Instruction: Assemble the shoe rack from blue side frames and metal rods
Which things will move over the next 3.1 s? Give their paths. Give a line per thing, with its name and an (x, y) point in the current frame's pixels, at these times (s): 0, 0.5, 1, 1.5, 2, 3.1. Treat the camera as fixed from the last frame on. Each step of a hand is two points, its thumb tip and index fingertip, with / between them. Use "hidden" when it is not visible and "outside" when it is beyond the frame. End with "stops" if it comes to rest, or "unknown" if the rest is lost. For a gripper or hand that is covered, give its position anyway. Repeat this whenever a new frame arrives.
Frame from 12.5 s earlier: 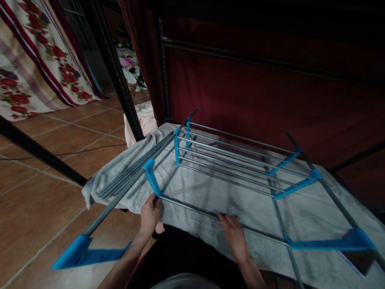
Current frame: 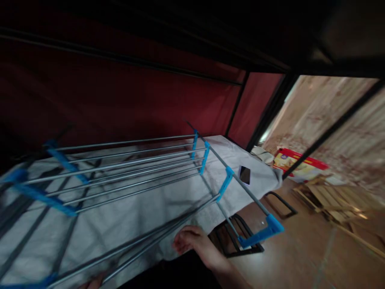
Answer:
gray metal rod: (163, 235) (152, 236) (160, 229) (152, 234) (153, 237) (151, 241)
right hand: (182, 233)/(177, 241) (174, 229)/(159, 228) (176, 226)/(160, 226) (140, 251)/(128, 241) outside outside

